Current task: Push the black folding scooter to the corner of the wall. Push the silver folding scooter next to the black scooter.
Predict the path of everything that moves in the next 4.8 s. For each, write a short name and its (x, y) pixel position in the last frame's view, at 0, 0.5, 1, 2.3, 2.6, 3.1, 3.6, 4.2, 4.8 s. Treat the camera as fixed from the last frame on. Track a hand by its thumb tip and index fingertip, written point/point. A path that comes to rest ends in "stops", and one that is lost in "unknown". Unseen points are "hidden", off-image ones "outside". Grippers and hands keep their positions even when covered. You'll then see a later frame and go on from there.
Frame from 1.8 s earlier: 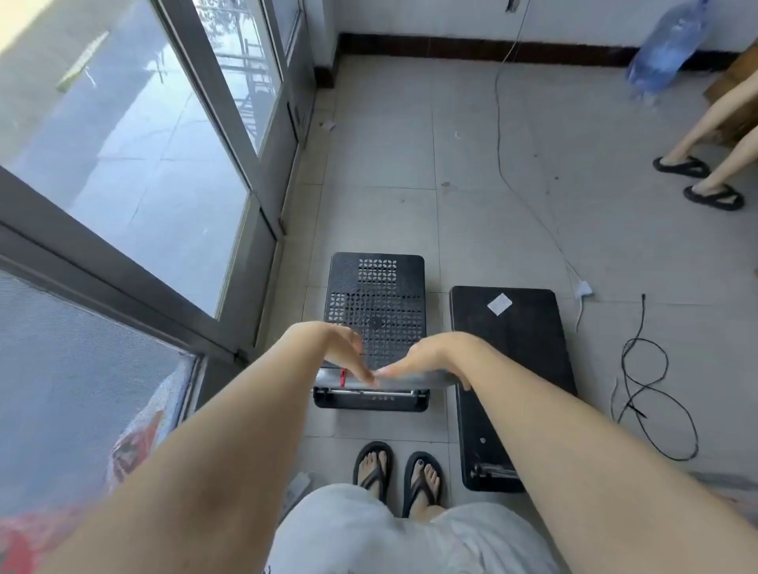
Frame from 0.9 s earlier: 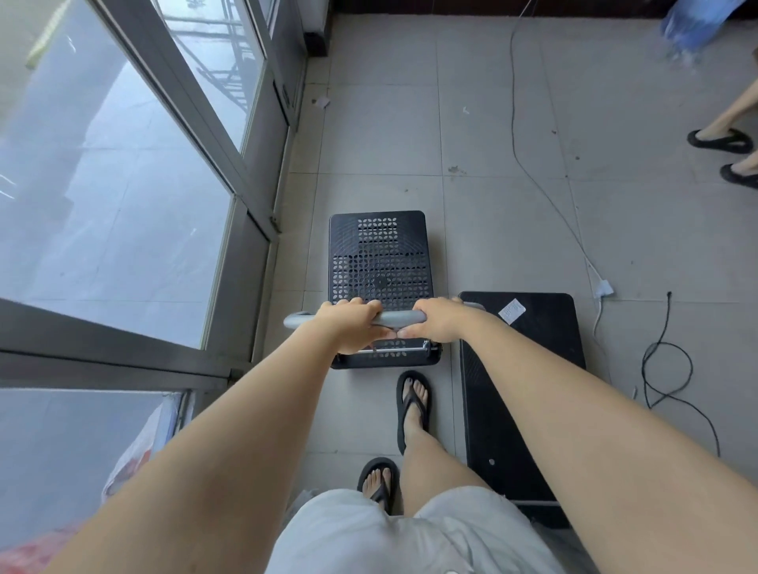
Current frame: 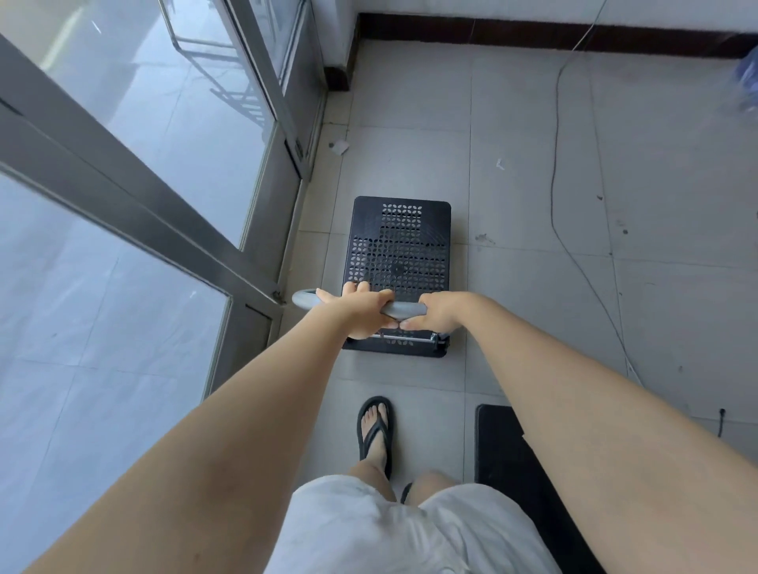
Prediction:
black folding cart with perforated deck: (398, 272) (409, 141) (399, 41) outside outside outside (389, 56) stops
left hand: (396, 317)/(389, 303) (399, 171)/(392, 166) (389, 63)/(383, 65) outside outside outside outside (754, 54)/outside outside
right hand: (398, 323)/(420, 318) (409, 170)/(422, 170) (396, 65)/(414, 72) outside outside outside outside (686, 101)/(751, 167) (633, 427)/(630, 530)

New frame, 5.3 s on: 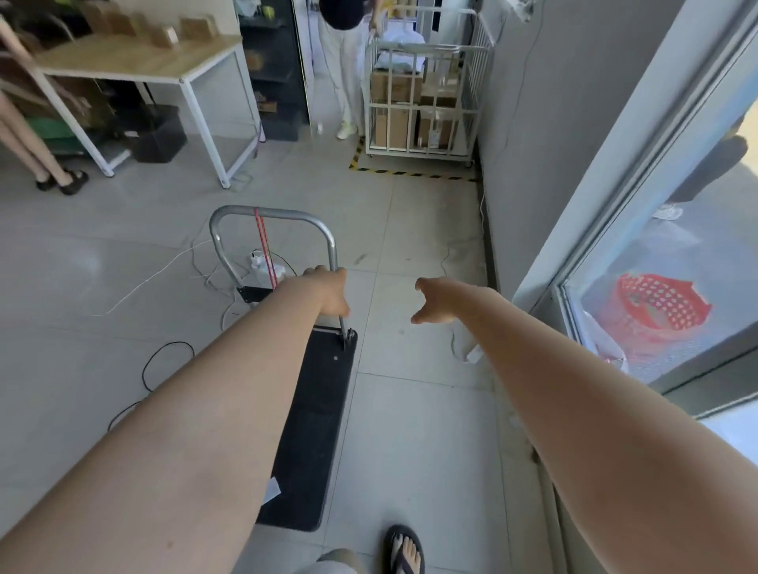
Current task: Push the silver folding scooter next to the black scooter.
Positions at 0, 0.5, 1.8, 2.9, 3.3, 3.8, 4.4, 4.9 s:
silver-handled folding cart with solid deck and white sticker: (302, 414) (326, 297) (281, 234) (246, 261) (224, 323) (133, 449) outside outside
left hand: (347, 306)/(338, 269) (320, 203)/(311, 191) (278, 209)/(278, 242) (271, 260)/(275, 275) (249, 314)/(259, 327) (171, 429)/(188, 445) outside outside
right hand: (412, 313)/(420, 285) (370, 202)/(372, 190) (271, 208)/(250, 226) (240, 252)/(235, 274) (218, 312)/(219, 331) (128, 430)/(131, 454) outside outside

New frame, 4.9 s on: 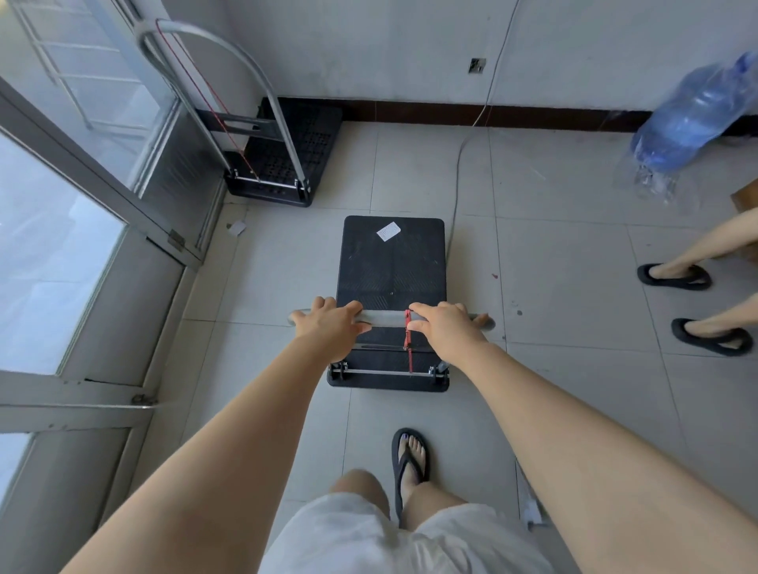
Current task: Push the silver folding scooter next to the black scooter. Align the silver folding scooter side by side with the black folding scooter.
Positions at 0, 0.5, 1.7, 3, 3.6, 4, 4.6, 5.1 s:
black folding cart with perforated deck: (284, 150) (284, 150) (284, 150) (284, 150) (260, 26) (210, 20) (195, 23) (202, 28)
silver-handled folding cart with solid deck and white sticker: (391, 296) (364, 183) (358, 28) (370, 24) (384, 153) stops
left hand: (363, 319)/(355, 315) (344, 192)/(340, 194) (349, 35)/(345, 43) (357, 31)/(349, 16) (239, 43)/(240, 15) (185, 38)/(190, 34) (200, 53)/(201, 52) (207, 62)/(210, 61)
right hand: (414, 317)/(412, 309) (386, 189)/(390, 184) (381, 29)/(384, 35) (387, 29)/(388, 27) (301, 7)/(300, 4) (200, 27)/(217, 26) (188, 35)/(213, 53) (197, 46)/(220, 59)

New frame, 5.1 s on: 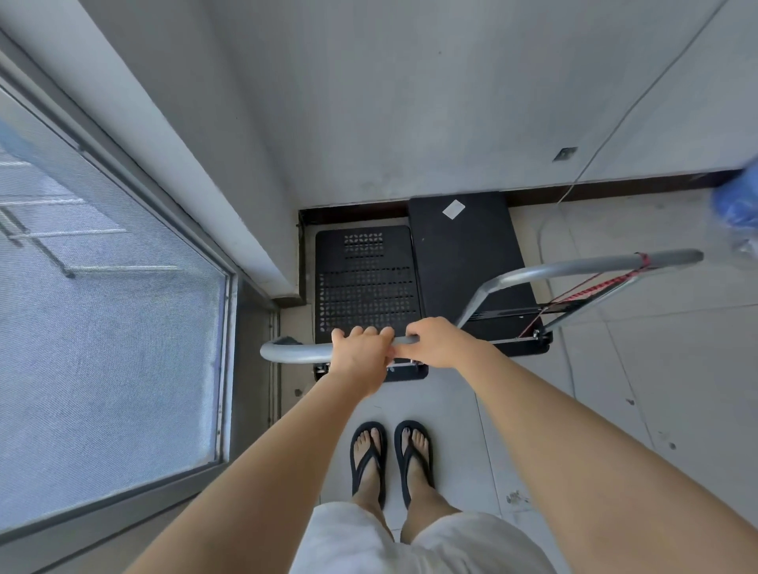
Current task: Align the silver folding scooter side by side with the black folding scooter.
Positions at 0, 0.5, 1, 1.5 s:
black folding cart with perforated deck: (367, 299) (373, 289) (372, 258) (372, 254)
left hand: (386, 352)/(383, 342) (390, 332)/(388, 320) (390, 286)/(388, 276) (388, 280)/(383, 269)
right hand: (386, 350)/(417, 355) (394, 326)/(419, 332) (392, 279)/(415, 288) (390, 269)/(407, 276)

